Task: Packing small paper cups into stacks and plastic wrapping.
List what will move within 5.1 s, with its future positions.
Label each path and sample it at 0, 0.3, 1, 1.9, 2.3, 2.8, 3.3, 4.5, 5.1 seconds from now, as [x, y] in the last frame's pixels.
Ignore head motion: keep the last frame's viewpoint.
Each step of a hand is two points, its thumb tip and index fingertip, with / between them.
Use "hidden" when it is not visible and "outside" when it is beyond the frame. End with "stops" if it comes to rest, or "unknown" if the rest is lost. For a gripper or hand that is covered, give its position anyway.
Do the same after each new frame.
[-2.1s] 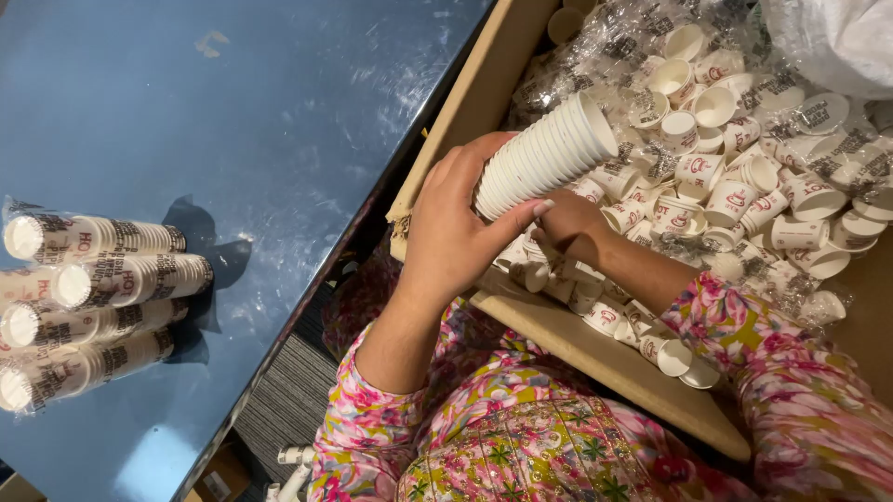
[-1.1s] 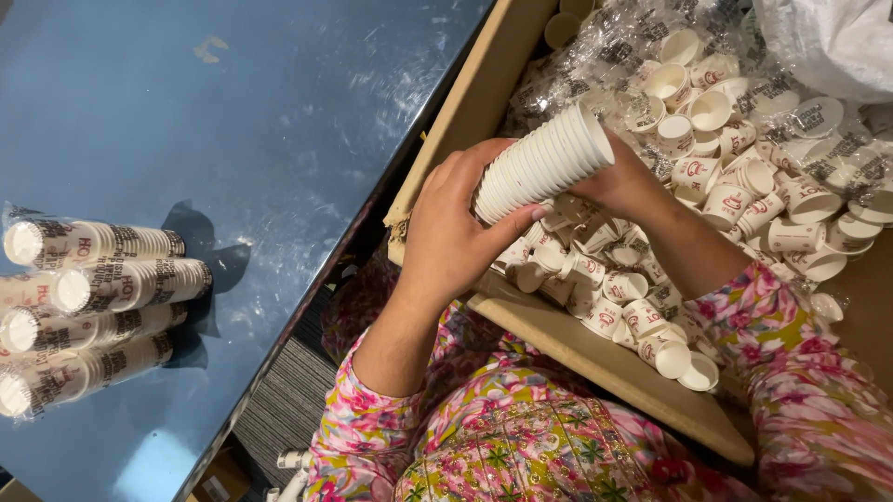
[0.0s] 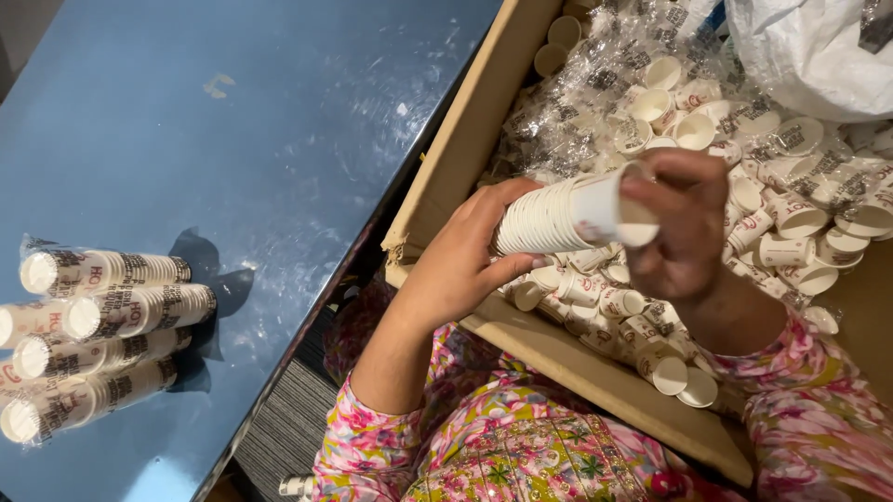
tall stack of white paper cups: [558, 218] [563, 218] [529, 191] [580, 109] [836, 96] outside outside outside outside
clear printed plastic sleeve: hidden hidden hidden hidden hidden [566, 63] [641, 142] [681, 213] [655, 216]
small white paper cup: [617, 208] [611, 207] [552, 160] [592, 38] hidden hidden hidden hidden hidden
left hand: [543, 265]/[536, 188] [535, 273]/[519, 159] [514, 250]/[507, 165] [552, 213]/[541, 97] [532, 176]/[533, 120] [513, 81]/[522, 72] [543, 212]/[570, 193] [660, 241]/[696, 167] [681, 262]/[685, 194]
right hand: [635, 247]/[657, 170] [535, 269]/[619, 178] [508, 251]/[582, 142] [553, 182]/[647, 16] [837, 100]/[892, 65] outside outside outside [732, 234]/[809, 143]

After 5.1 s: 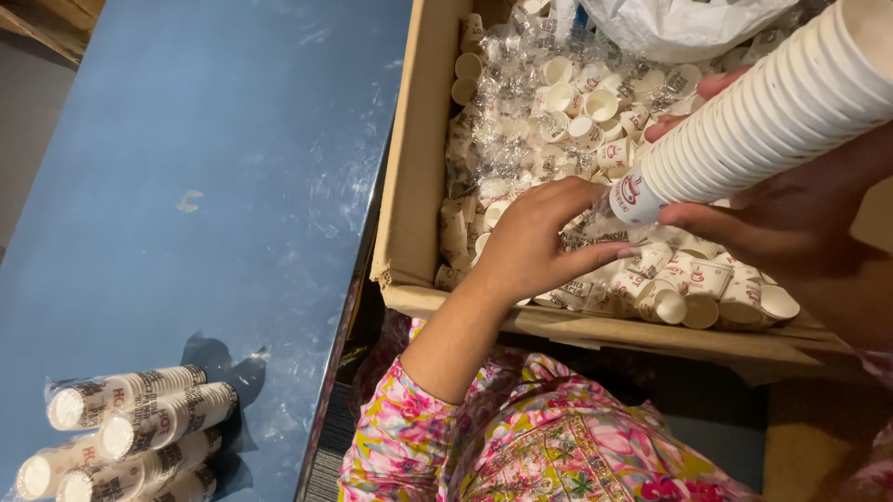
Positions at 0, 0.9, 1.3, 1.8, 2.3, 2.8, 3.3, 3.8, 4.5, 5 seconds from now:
tall stack of white paper cups: [754, 123] [747, 145] [709, 115] [682, 117] [682, 123] [624, 177] [596, 224] [302, 415] outside outside
clear printed plastic sleeve: [593, 223] [587, 210] [577, 212] [591, 218] [583, 212] [569, 204] [592, 227] [247, 426] outside outside
left hand: [628, 255]/[611, 199] [589, 219]/[587, 176] [601, 234]/[587, 162] [615, 247]/[601, 167] [611, 240]/[579, 148] [613, 232]/[560, 129] [603, 262]/[611, 192] [407, 437]/[342, 485] outside outside
right hand: [665, 221]/[682, 132] [642, 228]/[804, 103] [666, 197]/[859, 50] [669, 163]/[763, 32] [635, 203]/[800, 77] [635, 200]/[661, 129] [588, 233]/[569, 178] [381, 392]/[327, 345] outside outside

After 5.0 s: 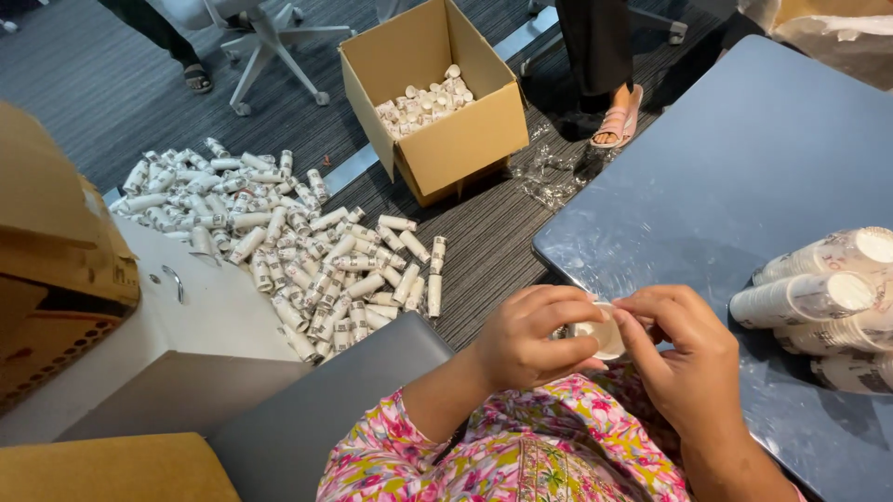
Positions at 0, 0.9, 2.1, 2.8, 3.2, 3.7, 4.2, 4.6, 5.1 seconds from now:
tall stack of white paper cups: [593, 332] [584, 325] [600, 321] [611, 328] [609, 331] [573, 309] [591, 326] [581, 327] [564, 324]
clear printed plastic sleeve: [589, 332] [584, 325] [609, 326] [611, 328] [609, 331] [573, 309] [591, 326] [581, 327] [564, 324]
left hand: [604, 377]/[589, 348] [581, 315]/[571, 307] [614, 350]/[609, 329] [601, 349]/[600, 314] [611, 324]/[614, 312] [566, 282]/[547, 264] [601, 380]/[584, 335] [590, 372]/[565, 341] [567, 371]/[551, 341]
right hand: [619, 315]/[621, 307] [597, 323]/[605, 306] [656, 327]/[667, 317] [633, 346]/[644, 333] [639, 330]/[661, 318] [581, 326]/[596, 306] [594, 359]/[607, 343] [577, 370]/[580, 331] [553, 361]/[576, 341]

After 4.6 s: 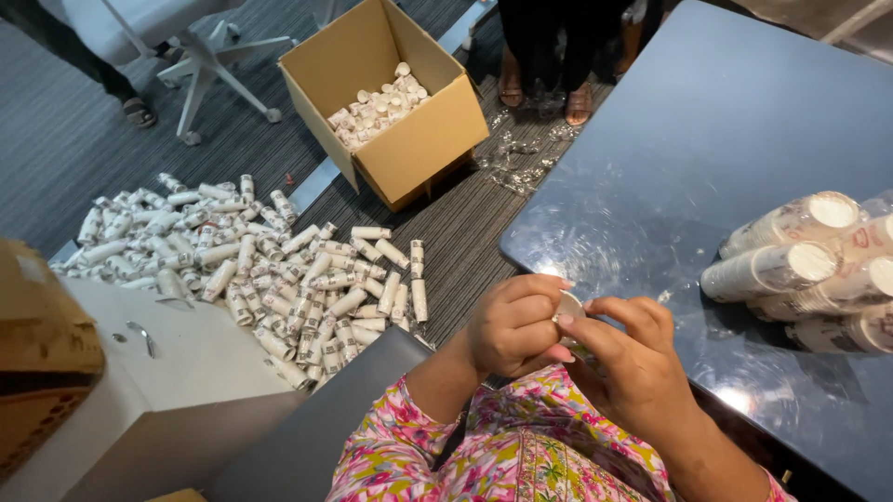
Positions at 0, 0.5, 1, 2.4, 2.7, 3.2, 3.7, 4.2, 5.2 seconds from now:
tall stack of white paper cups: [565, 318] [535, 322] [531, 328] [637, 318] [652, 326] [746, 352] outside outside [873, 303]
clear printed plastic sleeve: [565, 318] [535, 322] [531, 328] [637, 318] [652, 326] [746, 352] outside outside [873, 303]
wrapped stack of paper cups: outside outside outside outside outside outside outside outside [887, 258]
wrapped stack of paper cups: [868, 237] [868, 237] [868, 237] [868, 237] [868, 237] [868, 237] [868, 237] [868, 237] [831, 235]
wrapped stack of paper cups: [834, 291] [834, 291] [834, 291] [834, 291] [834, 291] [834, 291] [834, 291] [834, 291] [789, 281]
wrapped stack of paper cups: [767, 272] [767, 272] [767, 272] [767, 272] [767, 272] [767, 272] [767, 272] [724, 258] [712, 268]
wrapped stack of paper cups: [795, 224] [795, 224] [795, 224] [795, 224] [795, 224] [795, 224] [795, 224] [769, 212] [758, 224]
left hand: [576, 364]/[550, 334] [551, 367]/[533, 337] [545, 370]/[559, 283] [557, 380]/[611, 260] [570, 385]/[615, 278] [711, 380]/[741, 307] [705, 233]/[690, 170] [687, 189]/[723, 196] [690, 199]/[730, 215]
right hand: [565, 362]/[564, 322] [540, 355]/[559, 335] [550, 352]/[553, 331] [651, 360]/[693, 325] [685, 339]/[709, 305] [718, 402]/[766, 334] outside [859, 342]/[871, 309] [874, 332]/[863, 283]

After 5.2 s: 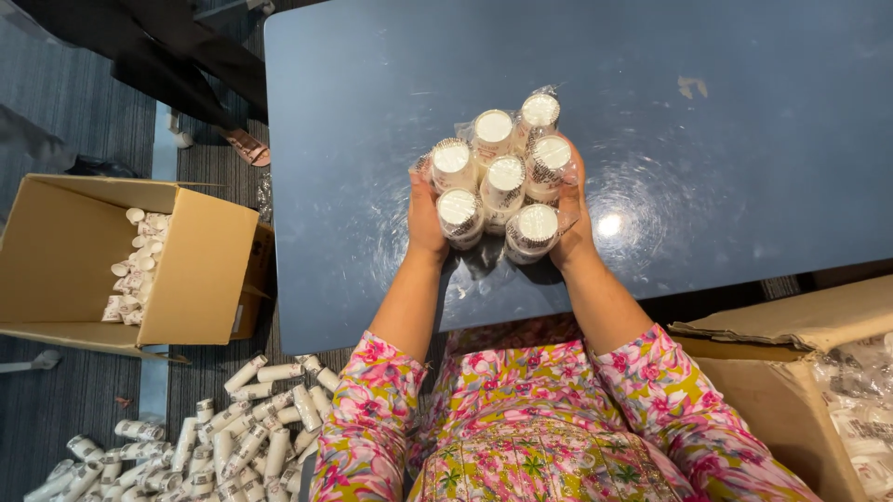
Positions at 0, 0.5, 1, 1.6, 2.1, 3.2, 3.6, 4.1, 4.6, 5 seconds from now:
tall stack of white paper cups: [548, 167] [552, 169] [550, 171] [550, 171] [550, 171] [545, 204] [543, 201] [543, 198] [537, 189] [529, 156]
clear printed plastic sleeve: [548, 167] [552, 169] [550, 171] [550, 171] [550, 171] [545, 204] [543, 201] [543, 198] [537, 189] [529, 156]
wrapped stack of paper cups: [533, 233] [532, 233] [527, 233] [613, 142] [579, 140] [549, 154] [537, 150] [564, 137] [571, 143] [571, 143]
wrapped stack of paper cups: [537, 120] [527, 125] [533, 122] [533, 122] [533, 122] [523, 126] [517, 119] [525, 111] stops
wrapped stack of paper cups: [493, 137] [475, 133] [480, 130] [480, 130] [480, 130] [476, 133] [472, 131] [474, 123] stops
wrapped stack of paper cups: [502, 190] [497, 184] [500, 181] [500, 181] [500, 181] [499, 215] [496, 211] stops
wrapped stack of paper cups: [460, 219] [455, 214] [462, 210] [457, 211] [457, 213] [453, 214] [449, 210] stops
wrapped stack of paper cups: [452, 166] [431, 163] [440, 159] [438, 159] [439, 161] [440, 162] [436, 160] [435, 159] [420, 149] [418, 148]
left hand: [413, 173]/[453, 154] [386, 189]/[402, 140] [394, 179]/[409, 139] [402, 177]/[426, 148] [399, 176]/[426, 133] [403, 172]/[430, 151] [388, 182]/[411, 136] [421, 174]/[399, 142] [407, 175]/[394, 146] [401, 178]/[399, 143]
right hand: [575, 176]/[554, 137] [589, 185]/[571, 138] [513, 259]/[564, 210] [595, 160]/[635, 117] [598, 157]/[609, 115] [584, 125]/[548, 120] [542, 176]/[545, 133] [579, 165]/[593, 125] [527, 224]/[562, 193] [520, 233]/[549, 210]

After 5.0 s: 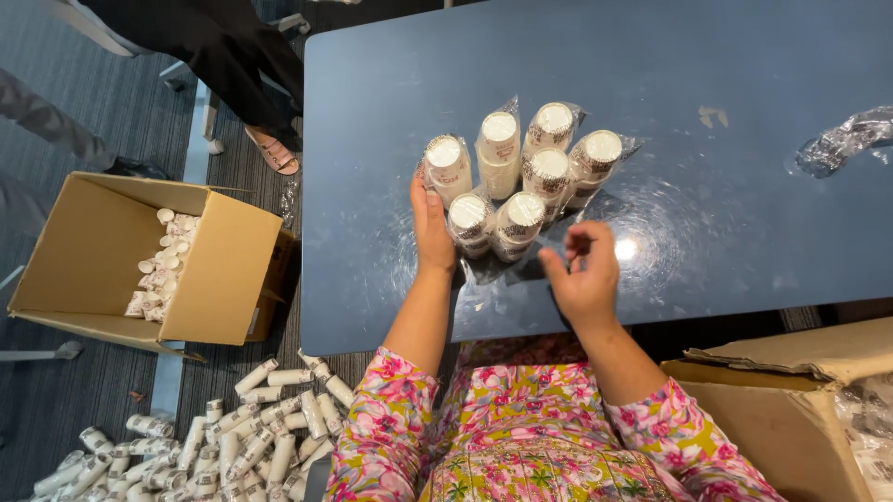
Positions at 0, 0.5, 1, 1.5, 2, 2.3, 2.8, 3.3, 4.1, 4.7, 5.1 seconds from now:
wrapped stack of paper cups: [519, 224] [508, 189] [540, 168] stops
wrapped stack of paper cups: [470, 223] [469, 219] [472, 216] [587, 210] [758, 202] stops
wrapped stack of paper cups: [448, 166] [451, 168] [453, 167] [555, 154] [555, 154] hidden hidden hidden hidden hidden hidden
small white paper cup: hidden hidden hidden hidden hidden hidden [876, 412] [832, 397] outside [889, 404] [882, 411]
small white paper cup: hidden hidden hidden hidden hidden hidden [800, 446] [831, 438] [876, 411] [892, 404] [886, 413]
left hand: [429, 194]/[428, 160] [426, 206]/[424, 166] [428, 213]/[409, 169] [447, 217]/[391, 180] [725, 414]/[742, 389] outside [879, 415]/outside [826, 421]/[833, 387] outside [864, 424]/outside [862, 428]/outside
right hand: [542, 253]/[572, 231] [513, 239]/[522, 222] [544, 243]/[552, 230] [546, 253]/[553, 218] outside [870, 491]/[864, 473] [799, 448]/[808, 428] [814, 451]/[825, 447] [891, 429]/[880, 431] [775, 397]/[804, 391] [757, 396]/[772, 382]

